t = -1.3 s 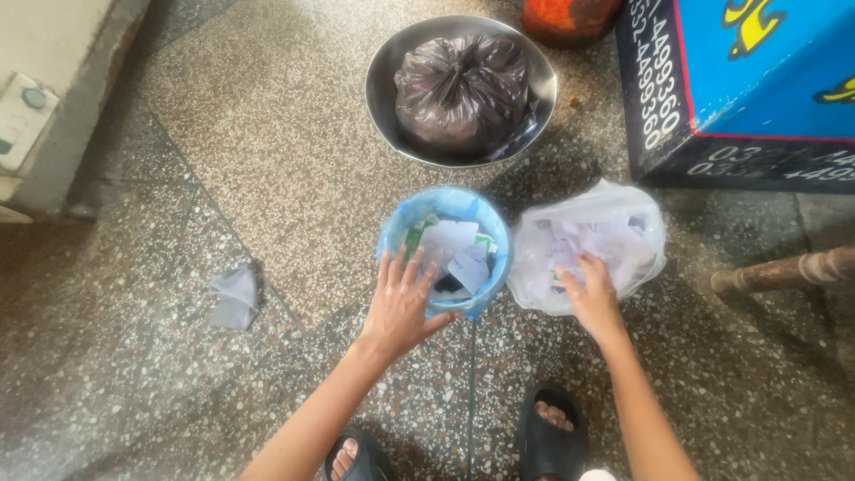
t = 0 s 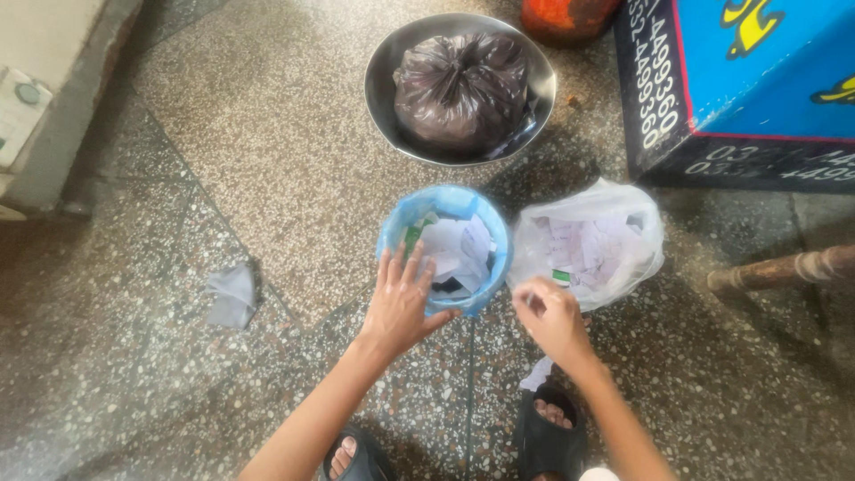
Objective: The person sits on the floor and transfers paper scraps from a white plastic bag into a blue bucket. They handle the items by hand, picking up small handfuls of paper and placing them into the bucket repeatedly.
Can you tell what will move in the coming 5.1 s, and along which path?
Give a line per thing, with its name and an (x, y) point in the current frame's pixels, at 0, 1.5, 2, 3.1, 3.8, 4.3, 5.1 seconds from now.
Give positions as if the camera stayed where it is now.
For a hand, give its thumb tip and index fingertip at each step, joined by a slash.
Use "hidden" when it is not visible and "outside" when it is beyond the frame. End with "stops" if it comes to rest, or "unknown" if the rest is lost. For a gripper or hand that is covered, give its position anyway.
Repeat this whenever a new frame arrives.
handful of white paper with handwriting: hidden hidden (586, 257) (550, 228) (452, 244) (447, 253) (447, 253)
right hand: (515, 303)/(515, 301) (528, 259)/(526, 240) (542, 286)/(549, 276) (530, 265)/(534, 230) (447, 272)/(448, 261) (498, 265)/(507, 240) (544, 286)/(554, 266)

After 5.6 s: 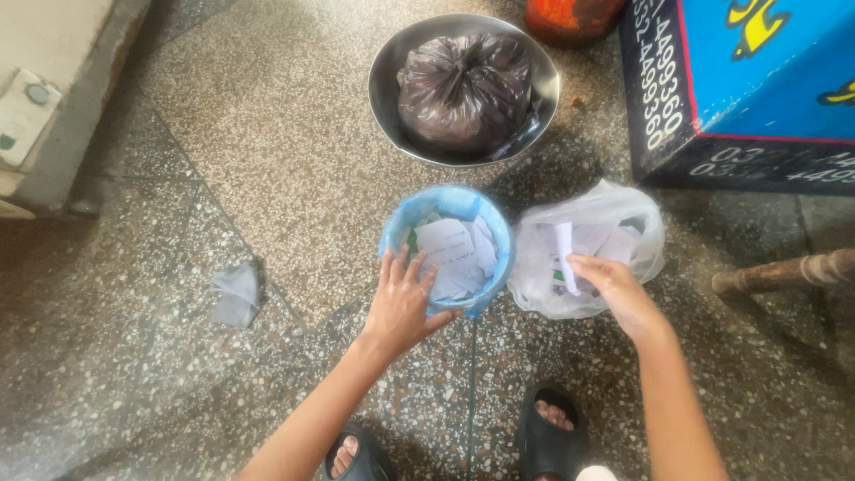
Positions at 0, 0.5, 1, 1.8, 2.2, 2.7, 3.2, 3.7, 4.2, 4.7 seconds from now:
folded printed paper scraps: (566, 257) (507, 205) (455, 240) (449, 247) (449, 247) (449, 247) (449, 247) (449, 247) (449, 247) hidden
large bunch of white paper scraps: hidden hidden (612, 247) (604, 242) (595, 254) (616, 254) (643, 261) (649, 265) (592, 224) (443, 242)
left hand: (456, 314)/(430, 264) (459, 315)/(420, 246) (456, 314)/(431, 256) (459, 314)/(432, 260) (459, 314)/(432, 260) (459, 314)/(431, 263) (456, 314)/(430, 264) (457, 313)/(428, 265) (457, 315)/(428, 264) (462, 312)/(416, 241)
right hand: (573, 267)/(565, 262) (487, 271)/(489, 233) (437, 277)/(451, 281) (589, 253)/(624, 226) (590, 250)/(605, 244) (625, 258)/(630, 244) (644, 271)/(653, 266) (652, 282)/(673, 257) (598, 238)/(610, 209) (457, 271)/(457, 254)

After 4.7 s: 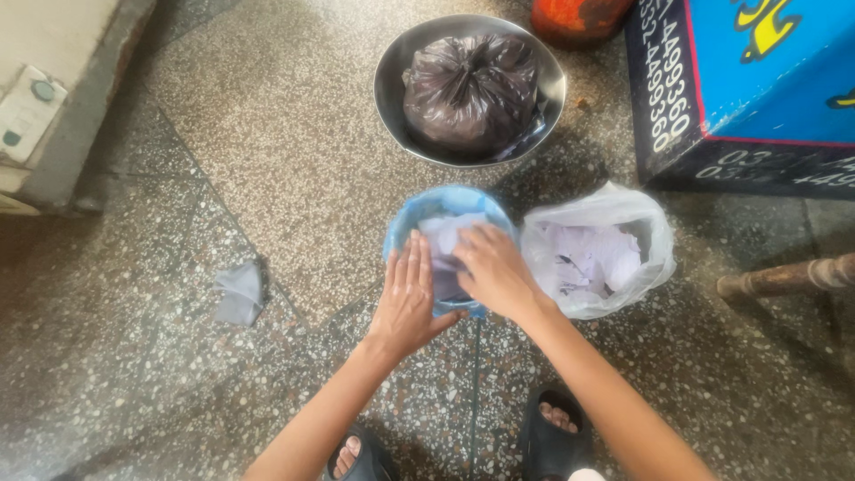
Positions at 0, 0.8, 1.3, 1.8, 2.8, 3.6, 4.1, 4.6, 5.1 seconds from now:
torn white paper piece: hidden hidden (606, 256) (592, 238) (462, 251) stops
stack of pale lilac paper scraps: hidden hidden hidden hidden (597, 251) (597, 251) (600, 252) (586, 267) (591, 269)
left hand: (466, 313)/(420, 242) (463, 315)/(436, 256) (464, 316)/(436, 260) (463, 315)/(433, 250) (464, 317)/(435, 255) (465, 315)/(435, 259) stops
right hand: (461, 272)/(461, 255) (479, 257)/(476, 249) (593, 275)/(614, 254) (547, 265)/(588, 234) (478, 269)/(475, 257) (563, 288)/(565, 272) (586, 261)/(608, 240) (592, 284)/(595, 262) (603, 263)/(598, 256)

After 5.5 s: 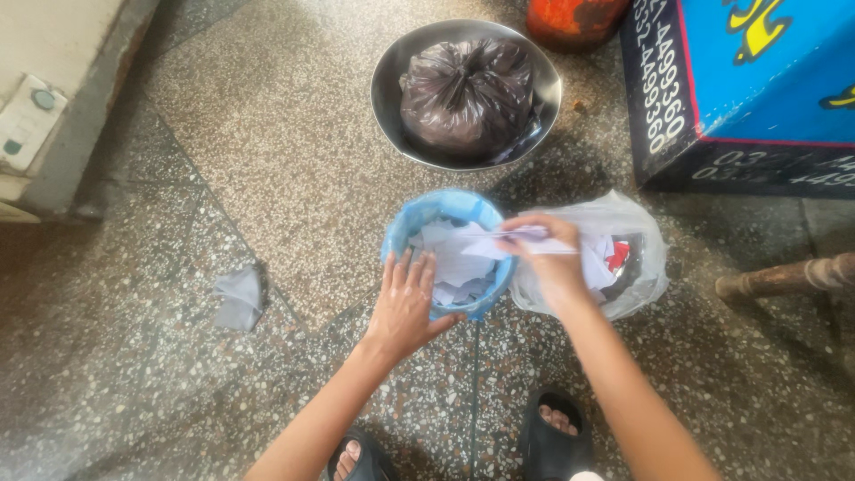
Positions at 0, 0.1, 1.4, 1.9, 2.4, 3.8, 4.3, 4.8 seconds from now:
stack of pale lilac paper scraps: (508, 242) (463, 254) (460, 257) (460, 257) (460, 257) hidden hidden hidden
white paper scraps with red wrapper: (604, 259) (604, 259) (594, 264) (584, 256) (608, 265) (462, 258) stops
white paper slip: hidden hidden hidden hidden hidden (581, 249) (576, 260) (606, 261)
right hand: (507, 242)/(504, 229) (474, 259)/(460, 232) (591, 281)/(621, 265) (590, 271)/(602, 264) (629, 262)/(638, 253) (564, 276)/(570, 258) (576, 270)/(596, 260) (632, 270)/(641, 262)

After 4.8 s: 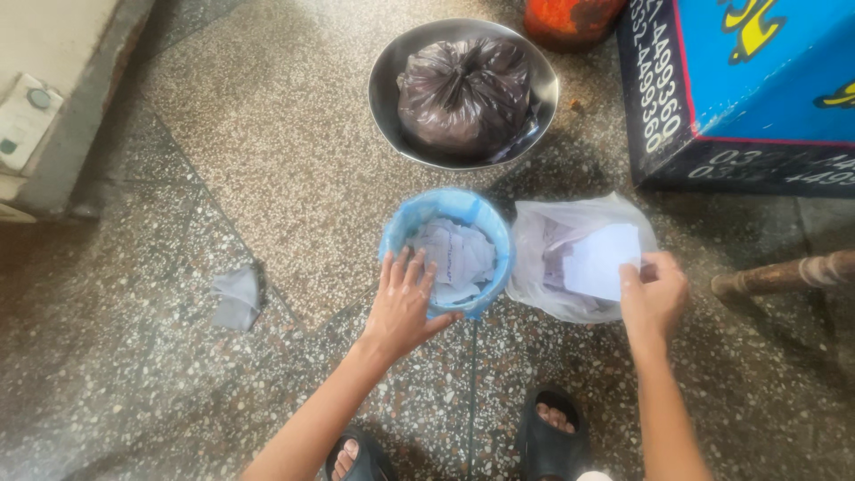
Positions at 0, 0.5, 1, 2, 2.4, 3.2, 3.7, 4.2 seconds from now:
white paper slip: (601, 259) (488, 241) (450, 244) (451, 252) (451, 252) hidden hidden hidden
lilac paper with green scrap: hidden (590, 258) (590, 258) (590, 258) (579, 257) (456, 227) (457, 245) (458, 247)
left hand: (459, 317)/(428, 261) (462, 316)/(419, 245) (456, 318)/(425, 247) (460, 316)/(428, 261) (460, 317)/(427, 256) (457, 316)/(420, 247) (452, 318)/(431, 259) (450, 317)/(430, 259)
right hand: (628, 268)/(636, 261) (508, 251)/(506, 243) (440, 287)/(449, 278) (551, 285)/(560, 282) (550, 288)/(575, 265) (442, 293)/(456, 256) (437, 297)/(460, 289) (437, 297)/(456, 286)

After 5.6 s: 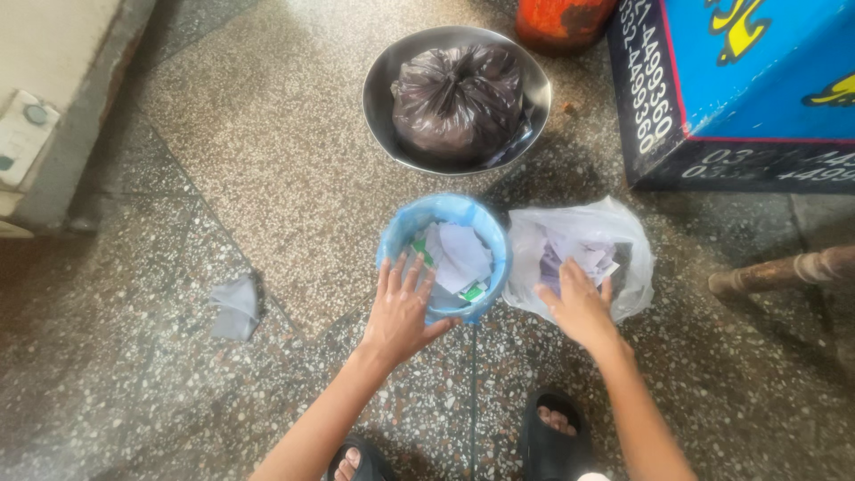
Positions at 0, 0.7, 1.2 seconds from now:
narrow white paper slip: (572, 259) (444, 266) (444, 266)
left hand: (457, 322)/(431, 266) (453, 323)/(418, 250) (459, 321)/(427, 262)
right hand: (537, 283)/(562, 265) (449, 329)/(451, 295) (542, 297)/(545, 282)

